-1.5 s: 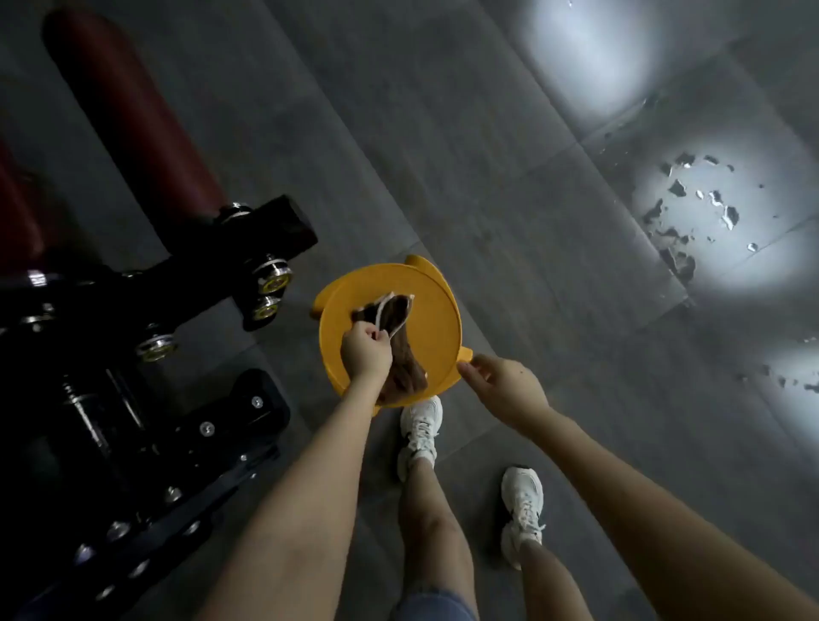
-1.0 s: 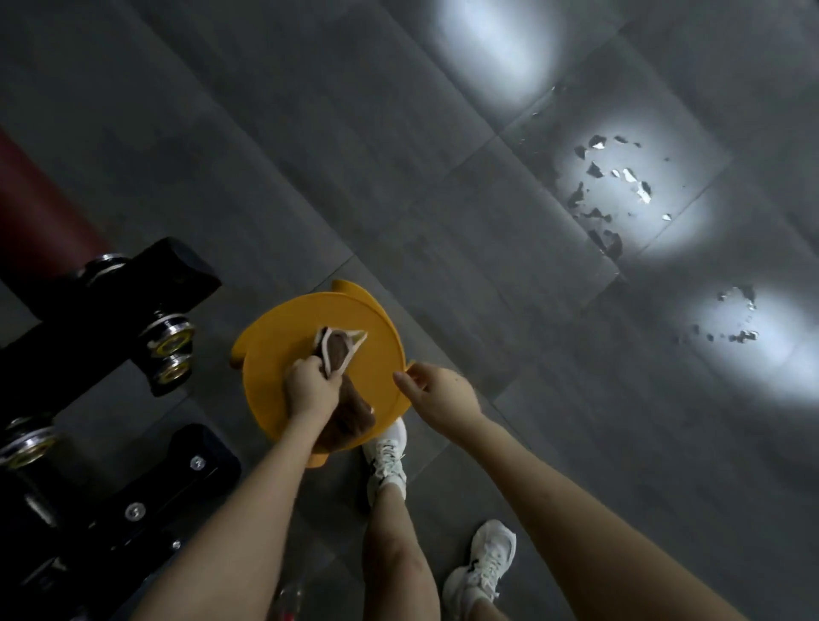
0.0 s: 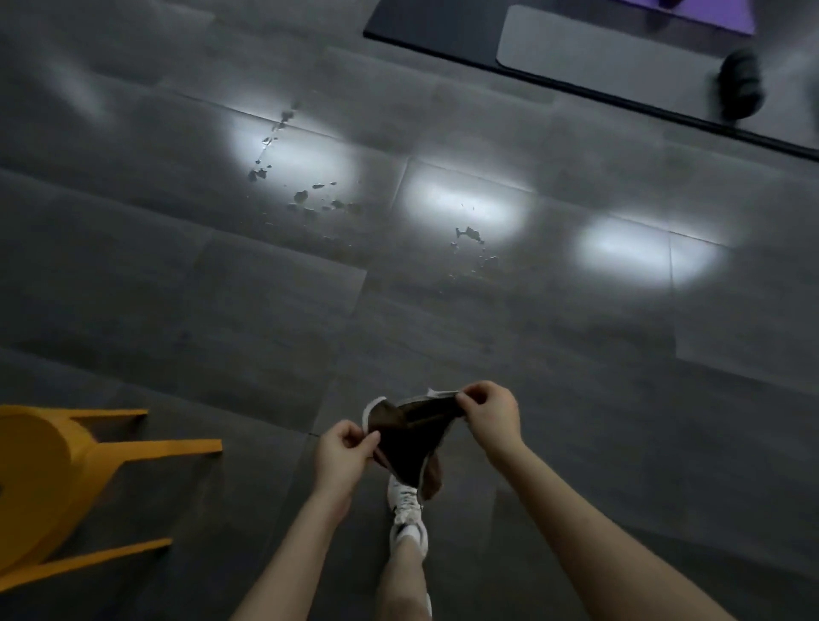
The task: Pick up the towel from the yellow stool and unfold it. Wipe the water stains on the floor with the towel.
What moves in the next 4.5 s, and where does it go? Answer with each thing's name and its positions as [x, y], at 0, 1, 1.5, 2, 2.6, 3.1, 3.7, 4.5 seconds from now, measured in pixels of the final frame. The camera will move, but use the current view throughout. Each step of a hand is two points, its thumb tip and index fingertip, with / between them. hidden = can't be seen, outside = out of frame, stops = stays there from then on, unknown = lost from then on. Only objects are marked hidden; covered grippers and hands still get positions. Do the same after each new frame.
brown towel with white trim: [412, 435] [540, 356] [505, 361] [495, 364] [437, 347] [458, 302] [457, 299] [471, 279]
left hand: [372, 438]/[361, 448] [509, 372]/[513, 370] [476, 347]/[475, 347] [444, 377]/[436, 372] [422, 367]/[402, 356] [432, 351]/[417, 338] [419, 314]/[407, 305] [431, 295]/[420, 285]
right hand: [457, 398]/[455, 398] [578, 331]/[576, 333] [524, 331]/[521, 331] [487, 379]/[476, 358] [430, 360]/[420, 351] [462, 307]/[458, 293] [450, 297]/[451, 280] [446, 288]/[442, 279]

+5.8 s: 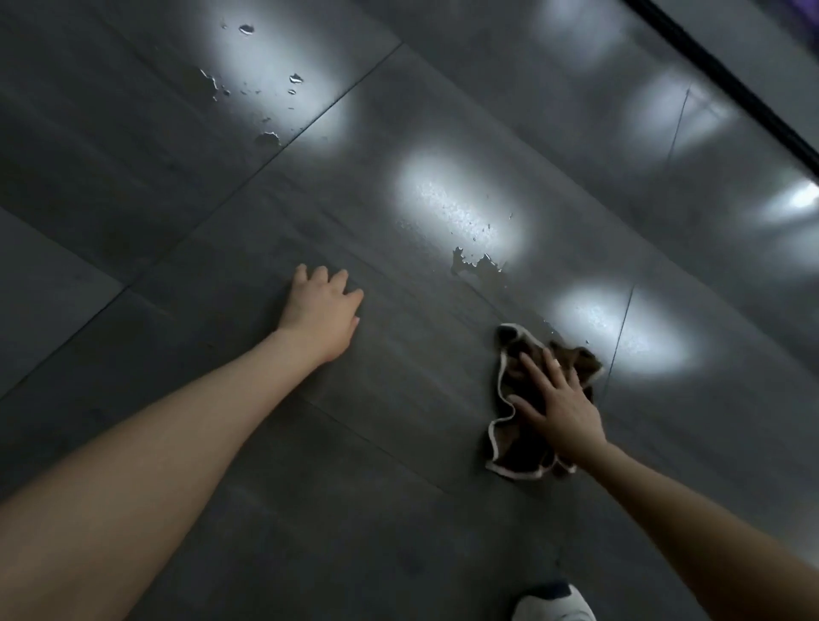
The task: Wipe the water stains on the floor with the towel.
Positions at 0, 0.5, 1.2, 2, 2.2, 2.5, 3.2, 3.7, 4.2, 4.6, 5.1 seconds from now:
brown towel with white trim: [537, 403] [404, 307] [533, 316] [484, 376] [380, 430] [372, 316] [176, 326] outside outside outside outside
left hand: [359, 314]/[357, 288] [355, 282]/[350, 276] [387, 255]/[376, 242] [281, 251]/[267, 241] [215, 233]/[209, 226] outside outside outside outside outside outside
right hand: [508, 393]/[523, 348] [356, 342]/[339, 312] [489, 315]/[480, 291] [434, 407]/[420, 370] [347, 475]/[319, 447] [326, 318]/[315, 274] [116, 312]/[139, 261] outside outside outside outside

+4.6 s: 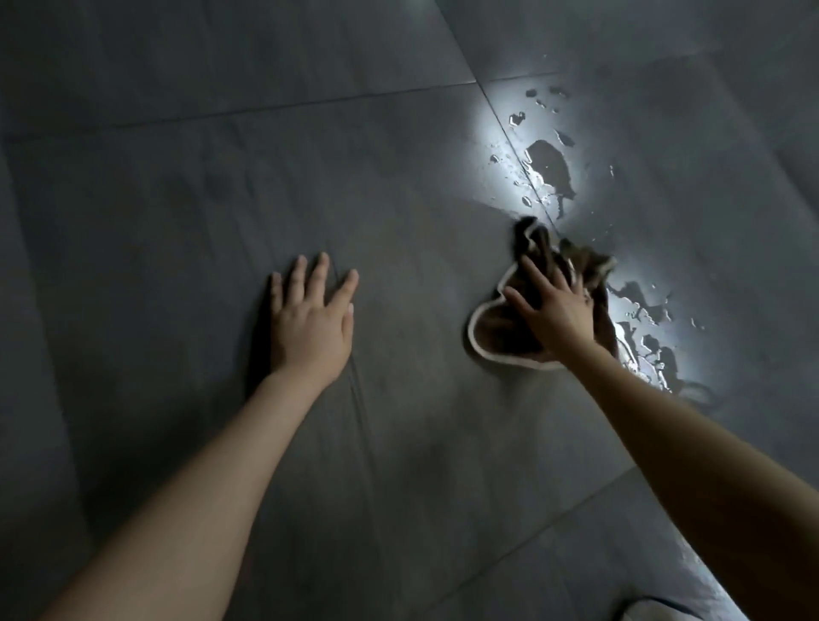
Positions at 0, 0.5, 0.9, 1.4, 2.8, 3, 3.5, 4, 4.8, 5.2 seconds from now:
brown towel with white trim: [544, 305] [518, 367] [434, 321] [414, 420] [724, 508] [736, 480] [682, 404] [813, 354] [766, 346] [655, 381]
left hand: [347, 305]/[350, 273] [377, 299]/[383, 278] [267, 299]/[278, 282] [271, 293]/[277, 274] [548, 362]/[540, 306] [596, 351]/[596, 309] [682, 352]/[661, 326] [693, 328]/[676, 304] [707, 264]/[688, 239] [648, 202]/[642, 186]
right hand: [505, 290]/[522, 259] [544, 355]/[543, 310] [401, 334]/[414, 288] [398, 450]/[389, 397] [697, 543]/[700, 477] [715, 492]/[719, 440] [664, 424]/[656, 389] [788, 329]/[809, 318] [744, 336]/[736, 316] [662, 416]/[638, 381]

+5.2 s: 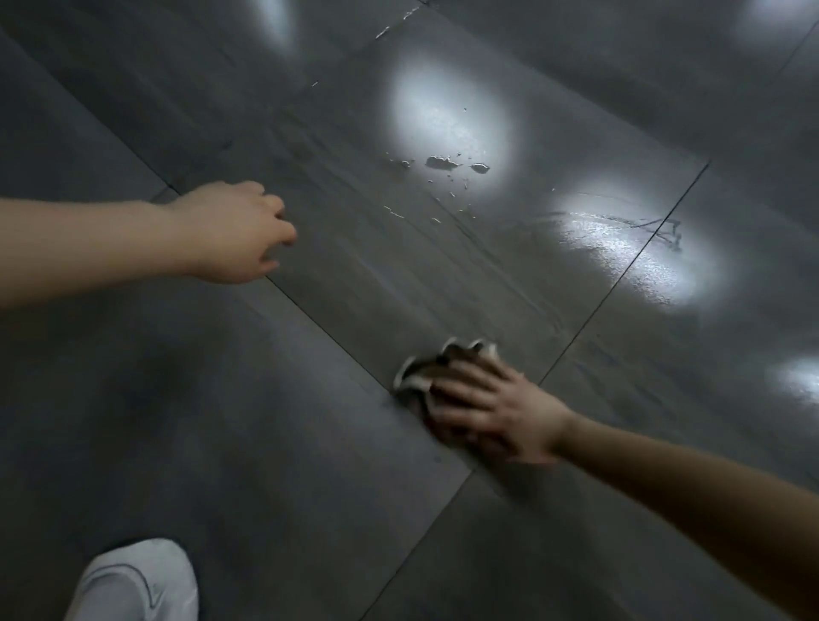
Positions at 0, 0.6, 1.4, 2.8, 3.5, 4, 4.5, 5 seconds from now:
brown towel with white trim: [454, 397] [331, 381] [337, 272] [361, 290] [468, 293] [438, 234] [532, 198] [557, 176]
left hand: [285, 262]/[295, 236] [192, 279]/[190, 258] [147, 316]/[152, 291] [157, 262]/[165, 242] [285, 252]/[298, 238] [389, 261]/[381, 223] [412, 261]/[412, 213] [374, 250]/[383, 234]
right hand: [471, 434]/[437, 405] [302, 410]/[296, 373] [306, 258]/[325, 232] [334, 313]/[342, 284] [455, 291]/[473, 261] [422, 230]/[426, 207] [509, 180]/[531, 161] [535, 162]/[554, 146]

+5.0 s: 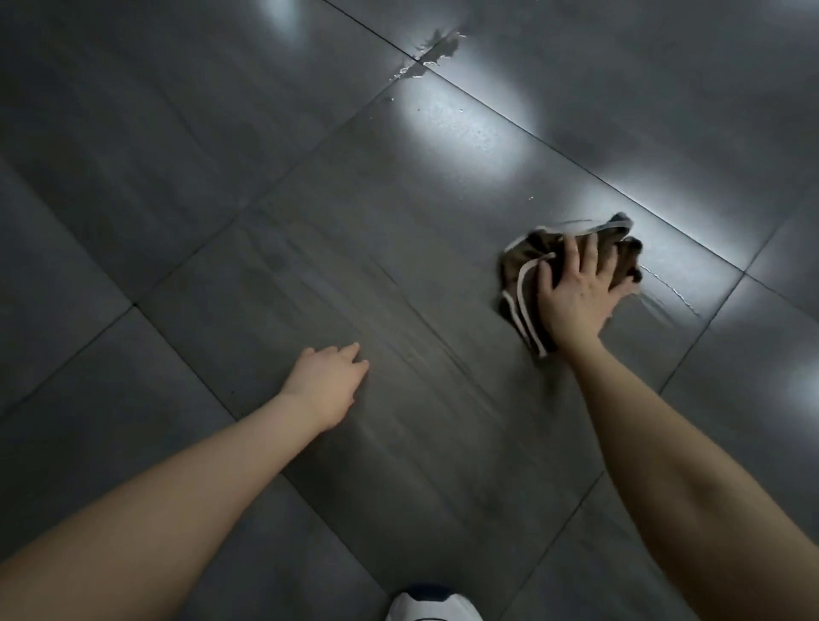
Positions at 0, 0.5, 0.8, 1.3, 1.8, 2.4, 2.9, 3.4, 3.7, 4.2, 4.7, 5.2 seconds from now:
brown towel with white trim: [566, 282] [376, 371] [448, 290] [257, 365] [150, 323] [105, 289] [358, 311] [268, 172] [410, 216] [325, 121] [471, 167] [467, 165]
left hand: [352, 391]/[365, 359] [227, 267]/[244, 266] [160, 275]/[166, 257] [138, 241]/[141, 218] [106, 210]/[120, 198] [27, 208]/[42, 198] [160, 228]/[169, 201] [214, 217]/[222, 181] [235, 203]/[241, 155] [272, 201]/[275, 136] [297, 182]/[288, 124] [304, 48]/[293, 41]
right hand: [539, 267]/[562, 243] [361, 380]/[349, 356] [421, 281]/[433, 251] [251, 370]/[228, 348] [120, 336]/[121, 302] [82, 289]/[80, 266] [349, 289]/[376, 264] [243, 167]/[250, 133] [398, 189]/[430, 167] [298, 114]/[305, 83] [455, 147]/[476, 122] [451, 145]/[461, 131]

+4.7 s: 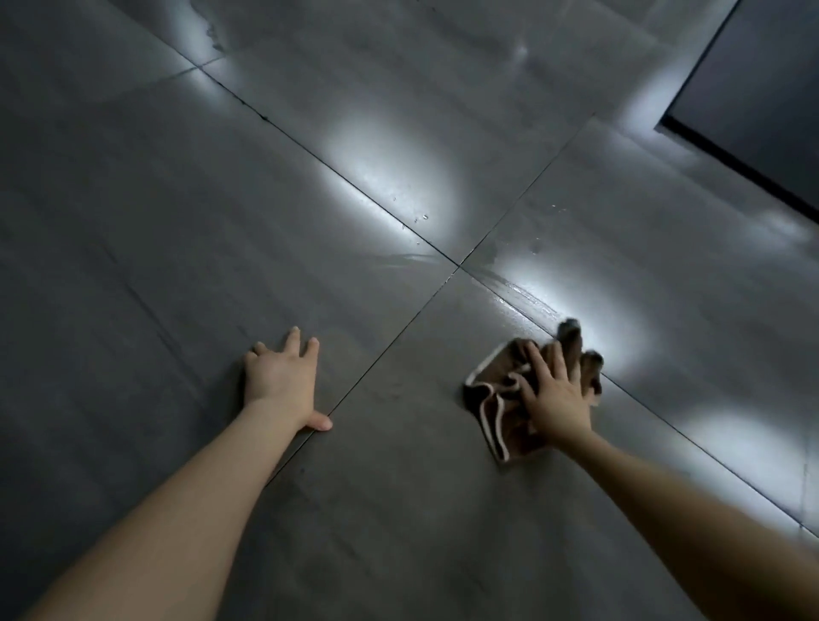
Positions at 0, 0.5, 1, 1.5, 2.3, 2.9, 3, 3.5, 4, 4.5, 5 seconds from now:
brown towel with white trim: [531, 394] [528, 394] [568, 425] [528, 317] [594, 310] [541, 313] [546, 308] [607, 270] [513, 230] [544, 166] [503, 167]
left hand: [334, 427]/[313, 337] [373, 291]/[346, 266] [364, 220]/[343, 201] [352, 253]/[353, 226] [453, 213]/[445, 180] [451, 213]/[449, 180] [450, 212]/[449, 179] [435, 214]/[444, 182] [431, 175]/[424, 164] [441, 157]/[433, 145] [400, 150]/[390, 138]
right hand: [513, 372]/[528, 340] [513, 374]/[513, 347] [547, 390]/[569, 368] [496, 292]/[515, 270] [577, 273]/[601, 267] [522, 321]/[517, 284] [522, 305]/[525, 274] [592, 247]/[611, 232] [505, 231]/[486, 218] [520, 155]/[523, 140] [495, 158]/[481, 157]

